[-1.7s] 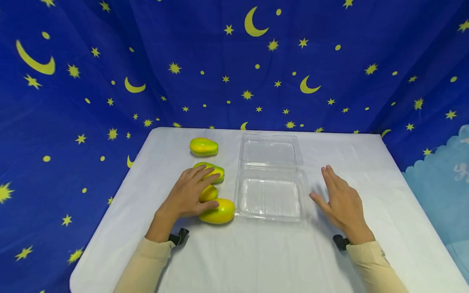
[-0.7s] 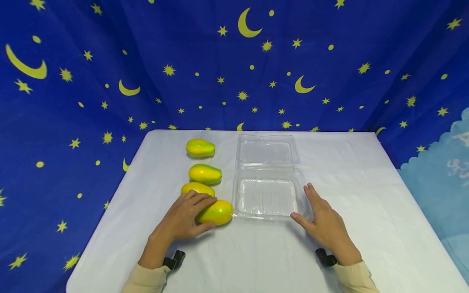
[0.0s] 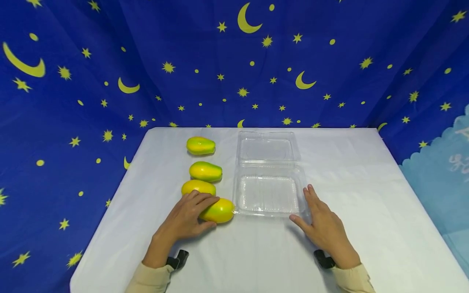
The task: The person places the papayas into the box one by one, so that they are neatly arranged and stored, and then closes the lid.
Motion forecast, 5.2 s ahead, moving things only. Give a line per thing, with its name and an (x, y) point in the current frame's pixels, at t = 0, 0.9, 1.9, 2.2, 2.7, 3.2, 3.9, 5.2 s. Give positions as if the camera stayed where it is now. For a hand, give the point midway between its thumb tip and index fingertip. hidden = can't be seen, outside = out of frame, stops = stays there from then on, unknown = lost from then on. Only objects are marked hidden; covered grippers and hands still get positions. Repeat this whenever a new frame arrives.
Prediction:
yellow-green papaya: (216, 211) (213, 212) (226, 192) (234, 188) (251, 188) (269, 195) (285, 198) (289, 199)
left hand: (216, 212) (212, 213) (224, 194) (232, 190) (250, 190) (267, 197) (284, 198) (288, 199)

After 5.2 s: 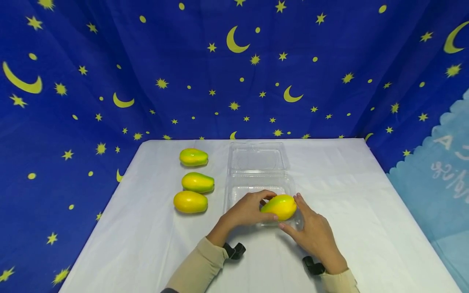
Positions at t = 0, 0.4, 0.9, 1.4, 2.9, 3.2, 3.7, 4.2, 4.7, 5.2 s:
left hand: (277, 208) (277, 206) (275, 204) (257, 193) (190, 192) (186, 199) (185, 201) stops

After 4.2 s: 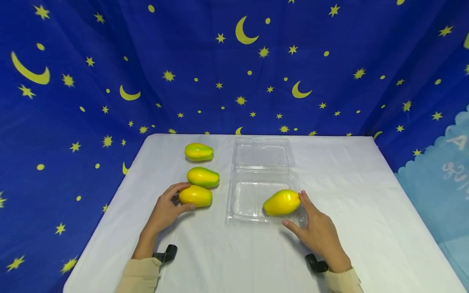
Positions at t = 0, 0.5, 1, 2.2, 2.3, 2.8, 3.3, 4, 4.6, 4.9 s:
yellow papaya: (196, 196) (195, 196) (194, 196) (230, 166) (234, 165) (253, 166) (266, 170) (277, 175) (279, 178) (281, 180)
left hand: (191, 195) (190, 195) (187, 195) (222, 165) (227, 165) (246, 165) (260, 168) (272, 174) (275, 175) (277, 177)

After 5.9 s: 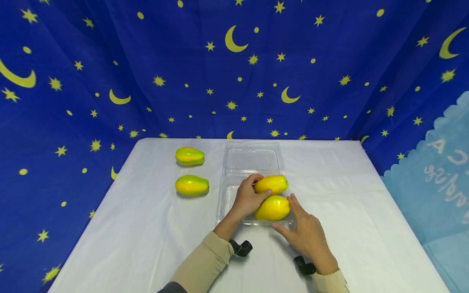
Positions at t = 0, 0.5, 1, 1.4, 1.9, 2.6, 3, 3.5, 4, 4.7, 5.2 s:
left hand: (266, 184) (266, 185) (264, 183) (255, 177) (228, 171) (189, 174) (187, 179) (189, 182) (191, 182) (189, 181) (185, 182)

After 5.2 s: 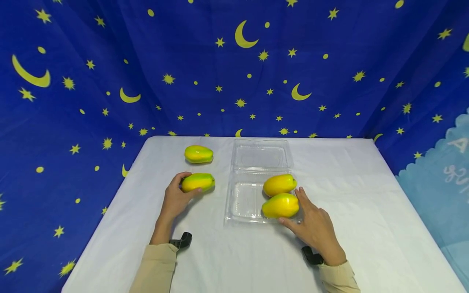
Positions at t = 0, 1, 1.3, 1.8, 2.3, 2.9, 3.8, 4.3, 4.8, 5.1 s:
green and yellow papaya: (198, 183) (197, 173) (204, 166) (219, 159) (228, 163) (241, 171) (248, 178) (251, 180) stops
left hand: (194, 181) (192, 173) (197, 165) (212, 158) (222, 162) (238, 169) (246, 177) (248, 179) stops

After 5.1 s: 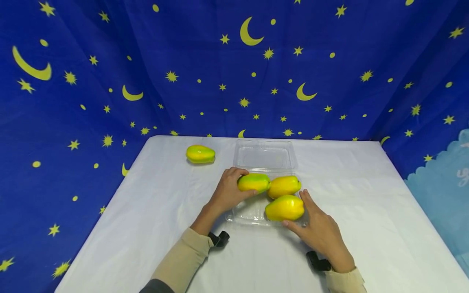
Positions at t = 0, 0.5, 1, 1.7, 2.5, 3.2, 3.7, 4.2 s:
left hand: (251, 183) (250, 184) (251, 183) (241, 168) (206, 142) (202, 150) stops

